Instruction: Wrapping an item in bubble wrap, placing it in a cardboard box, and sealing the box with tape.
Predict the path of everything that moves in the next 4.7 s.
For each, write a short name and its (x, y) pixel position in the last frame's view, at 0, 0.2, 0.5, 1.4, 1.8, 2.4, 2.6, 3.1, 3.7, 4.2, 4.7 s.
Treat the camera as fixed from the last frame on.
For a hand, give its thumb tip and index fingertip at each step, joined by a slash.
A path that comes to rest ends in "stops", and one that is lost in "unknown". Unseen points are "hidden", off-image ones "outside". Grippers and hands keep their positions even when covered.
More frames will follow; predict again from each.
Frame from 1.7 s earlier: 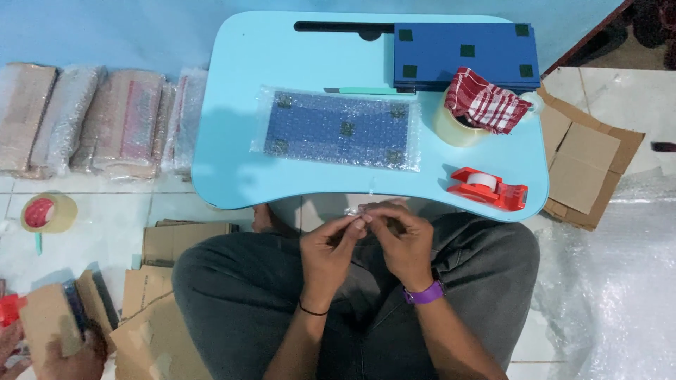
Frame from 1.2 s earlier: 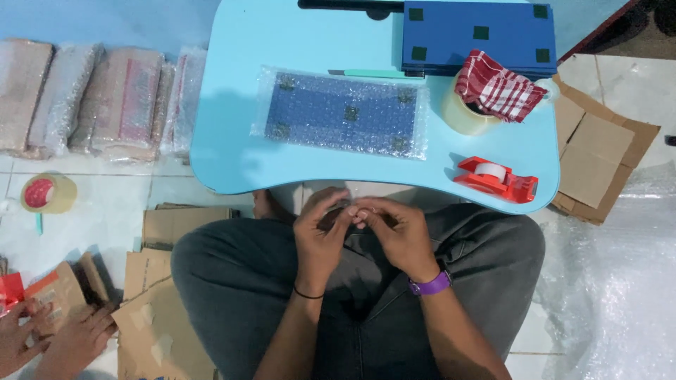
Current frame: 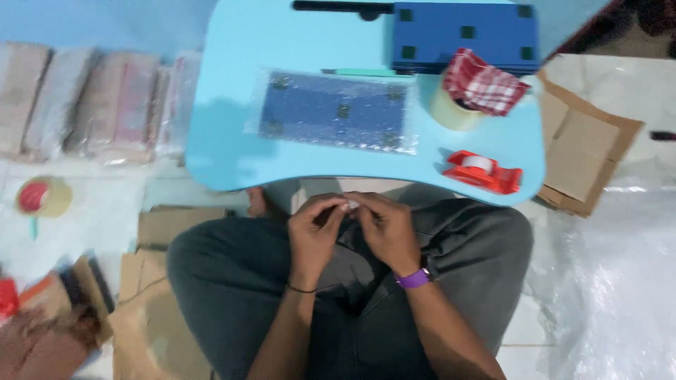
large cardboard sheet with blue stripe: (618, 148) (618, 148) (618, 148) (618, 148) (618, 148) outside outside outside outside outside outside
small pale cardboard piece: (577, 148) (577, 148) (577, 148) (577, 148) (577, 148) (577, 148) (559, 137) (579, 153) (669, 193) (670, 264) (526, 197)
small scrap of clear tape: (352, 204) (361, 208) (457, 246) hidden hidden hidden hidden hidden hidden hidden hidden
left hand: (346, 204)/(347, 202) (354, 215)/(355, 208) (444, 250)/(447, 242) (542, 194)/(547, 184) (536, 147)/(528, 117) (509, 138)/(495, 119) (507, 135)/(501, 126) (522, 122)/(514, 114) (527, 118)/(512, 110) (575, 124)/(533, 120) (562, 126)/(523, 123)
right hand: (363, 205)/(347, 198) (370, 217)/(361, 208) (469, 251)/(464, 240) (541, 214)/(537, 211) (514, 201)/(514, 197) (593, 186)/(593, 182) (561, 182)/(577, 180) (593, 183)/(597, 192) (671, 234)/(661, 235) (663, 285)/(662, 298) (575, 193)/(576, 194)

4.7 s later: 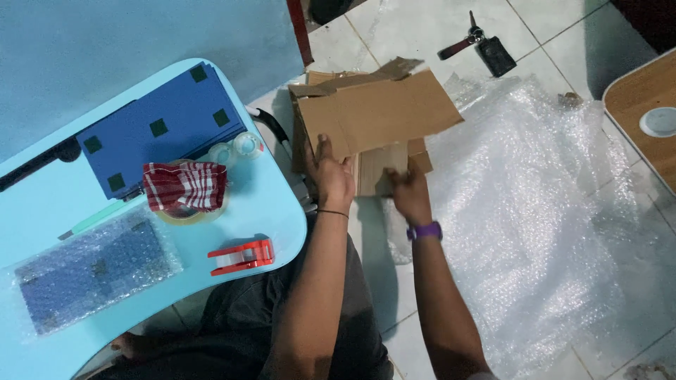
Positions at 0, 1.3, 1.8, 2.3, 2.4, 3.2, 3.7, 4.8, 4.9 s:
large cardboard sheet with blue stripe: (374, 114) (387, 132) (453, 69) (417, 216) (417, 236) (207, 345) outside stops
small pale cardboard piece: (382, 169) (398, 184) (358, 145) stops
left hand: (323, 133)/(305, 135) (374, 183)/(372, 188) (393, 188)/(379, 155) (325, 203)/(346, 198) (344, 245)/(348, 234) outside outside outside outside
right hand: (391, 167)/(402, 158) (415, 96)/(417, 114) (462, 71)/(454, 81) (466, 237)/(469, 207) (463, 259)/(465, 220) outside/(255, 313) (191, 359)/(184, 350) (180, 348)/(177, 353) (182, 350)/(178, 352)

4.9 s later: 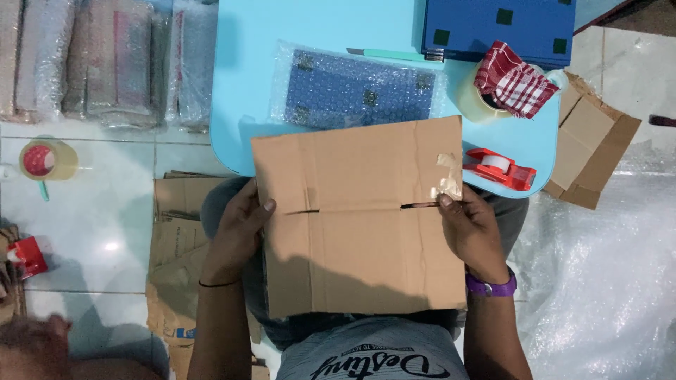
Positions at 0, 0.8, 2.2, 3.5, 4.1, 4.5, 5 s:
large cardboard sheet with blue stripe: (360, 212) (357, 153) (360, 180) (343, 71) (337, 64) (349, 50) (346, 54)
left hand: (273, 197)/(283, 179) (215, 234)/(252, 184) (217, 242)/(254, 211) (304, 6)/outside (299, 191)/(306, 192) (347, 149)/(346, 129) (339, 171)/(341, 113)
right hand: (439, 192)/(429, 191) (432, 176)/(431, 149) (440, 193)/(440, 196) (346, 143)/(331, 147) (360, 126)/(329, 149) (378, 106)/(343, 133) (367, 107)/(339, 138)

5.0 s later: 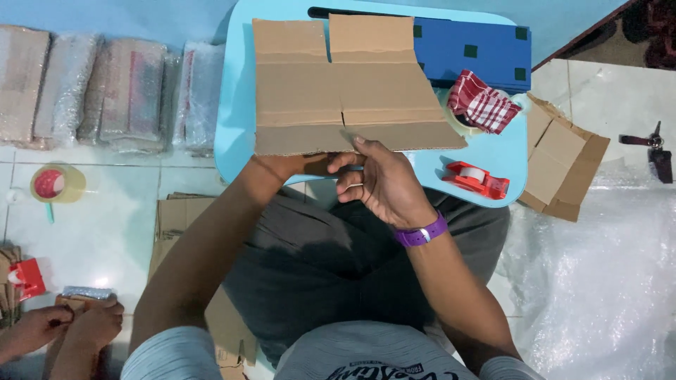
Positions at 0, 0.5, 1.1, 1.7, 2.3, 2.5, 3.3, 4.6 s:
bubble-wrapped blue panel: hidden (259, 230) (257, 284) (322, 175) (310, 127) (306, 125) (289, 123) (292, 110)
large cardboard sheet with blue stripe: (344, 88) (341, 110) (304, 119) (304, 119) (304, 119) (304, 119) (304, 119) (292, 125)
left hand: (336, 191)/(338, 139) (272, 267)/(242, 200) (284, 322)/(243, 263) (229, 183)/(210, 151) (241, 132)/(228, 108) (241, 135)/(229, 110) (266, 174)/(250, 134) (270, 152)/(248, 105)
right hand: (364, 134)/(339, 160) (352, 166)/(330, 187) (332, 243)/(311, 242) (395, 158)/(386, 137) (376, 115)/(372, 122) (375, 117)/(377, 106) (356, 190)/(355, 153) (327, 142)/(323, 129)

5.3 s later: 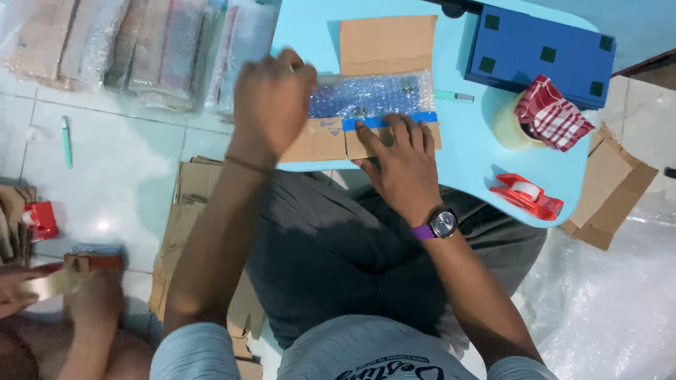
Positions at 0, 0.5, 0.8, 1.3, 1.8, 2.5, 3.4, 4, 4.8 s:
bubble-wrapped blue panel: (357, 99) (373, 106) (371, 109) (368, 106) (363, 105) hidden hidden hidden (365, 119)
large cardboard sheet with blue stripe: (354, 121) (351, 125) (347, 129) (342, 128) (345, 125) (355, 125) (366, 132) (367, 140) (367, 129)
teal utility knife: (448, 95) (448, 95) (448, 95) (448, 95) (448, 95) (448, 95) (448, 95) (401, 50) (478, 121)
left hand: (318, 97)/(300, 47) (343, 159)/(317, 117) (346, 177)/(316, 114) (344, 174)/(321, 110) (347, 164)/(317, 104) (349, 168)/(324, 87) (382, 180)/(325, 118) (383, 184)/(338, 126) (371, 157)/(317, 107)
right hand: (353, 165)/(362, 127) (359, 168)/(364, 134) (369, 169)/(370, 140) (375, 149)/(379, 123) (391, 71)/(390, 70) (360, 136)/(383, 116) (378, 140)/(400, 102) (414, 55)/(404, 46) (448, 154)/(457, 134)

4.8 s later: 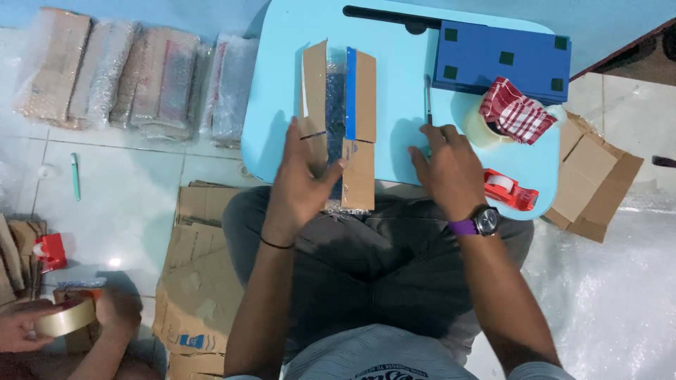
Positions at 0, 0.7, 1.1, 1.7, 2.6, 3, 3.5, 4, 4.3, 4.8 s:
bubble-wrapped blue panel: (335, 122) hidden hidden hidden hidden hidden hidden (358, 122) (343, 129) (343, 129)
large cardboard sheet with blue stripe: (337, 131) (337, 129) (334, 133) (335, 132) (350, 127) (339, 138) (343, 131) (342, 131) (344, 136) (344, 136)
left hand: (343, 156)/(291, 117) (328, 152)/(312, 118) (335, 157)/(316, 118) (339, 159)/(320, 123) (351, 143)/(337, 112) (319, 170)/(309, 135) (334, 165)/(317, 125) (333, 167)/(311, 117) (338, 187)/(328, 150) (450, 236)/(465, 221)
right hand: (416, 147)/(423, 129) (344, 157)/(348, 129) (341, 159)/(350, 125) (346, 159)/(360, 107) (363, 195)/(364, 167) (389, 177)/(379, 138) (386, 165)/(377, 130) (392, 171)/(387, 147) (407, 181)/(402, 159) (547, 129)/(578, 108)

